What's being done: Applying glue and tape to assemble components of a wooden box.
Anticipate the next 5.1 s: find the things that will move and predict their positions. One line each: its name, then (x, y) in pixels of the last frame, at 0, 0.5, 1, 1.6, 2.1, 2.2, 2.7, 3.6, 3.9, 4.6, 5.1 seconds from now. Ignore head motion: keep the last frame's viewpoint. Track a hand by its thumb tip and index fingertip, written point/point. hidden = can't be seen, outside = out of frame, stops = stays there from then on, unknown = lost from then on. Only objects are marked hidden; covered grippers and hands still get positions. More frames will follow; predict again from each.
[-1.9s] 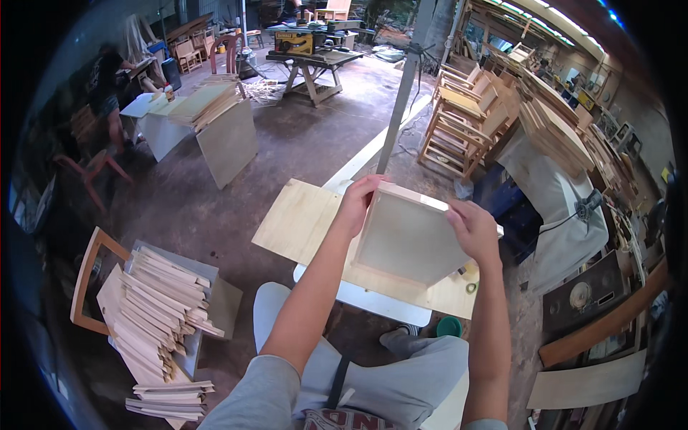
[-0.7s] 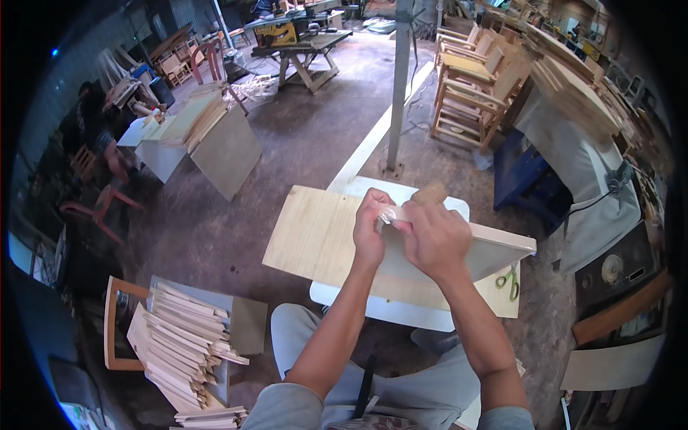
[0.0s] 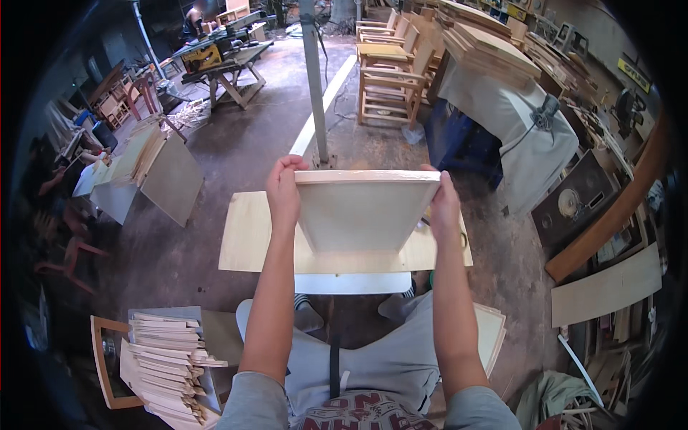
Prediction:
shallow wooden box: (362, 210) (378, 198) (372, 205) (337, 242) (337, 242) (337, 242) (337, 242) (330, 230) (338, 228) (359, 224) (379, 217)
roll of clear packing tape: hidden (434, 203) (455, 149) (373, 125) (366, 112) (375, 127) (350, 154) (348, 155) (347, 155) (470, 174) (443, 196)
left hand: (289, 170)/(296, 160) (291, 168)/(288, 163) (289, 169)/(294, 166) (346, 137)/(341, 147) (331, 125)/(331, 128) (333, 132)/(331, 135) (256, 159)/(254, 161) (260, 170)/(269, 163) (286, 143)/(303, 154) (309, 152)/(291, 153) (347, 161)/(338, 143)
right hand: (445, 172)/(428, 165) (435, 217)/(437, 209) (466, 159)/(458, 158) (397, 119)/(380, 116) (377, 141)/(386, 111) (375, 148)/(378, 116) (363, 156)/(368, 119) (357, 164)/(358, 120) (359, 164)/(357, 119) (479, 170)/(446, 149) (451, 196)/(433, 167)

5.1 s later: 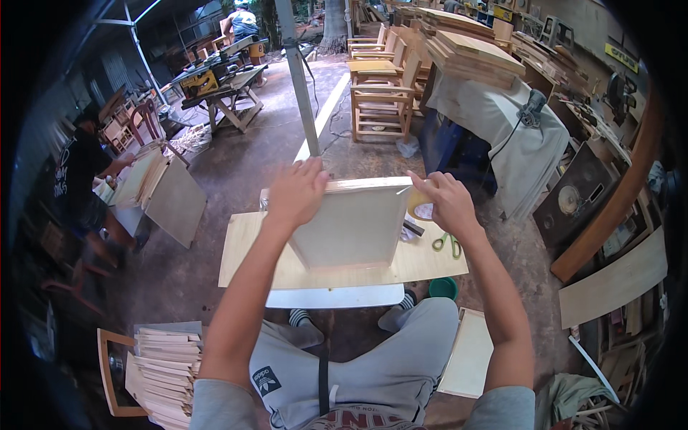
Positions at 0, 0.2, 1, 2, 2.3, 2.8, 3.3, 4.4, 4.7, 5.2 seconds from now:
shallow wooden box: (342, 224) (339, 223) (339, 238) (342, 255) (347, 251) (343, 249) (351, 208) (302, 227) (311, 221) (319, 220)
roll of clear packing tape: (424, 203) (421, 203) (272, 186) (452, 216) (439, 230) (427, 235) (406, 130) (396, 163) (414, 199) (401, 209)
left hand: (325, 176)/(318, 159) (400, 179)/(395, 158) (246, 199)/(253, 188) (254, 245)/(264, 234) (250, 246)/(260, 236) (253, 241)/(265, 234) (296, 243)/(305, 241) (249, 187)/(259, 176) (247, 188)/(257, 177) (384, 175)/(383, 169)
right hand: (433, 202)/(410, 175) (434, 203)/(414, 174) (284, 184)/(271, 160) (453, 218)/(421, 193) (442, 228)/(416, 207) (431, 232)/(426, 206) (357, 145)/(353, 137) (397, 155)/(363, 140) (417, 194)/(396, 169) (407, 206)/(392, 179)

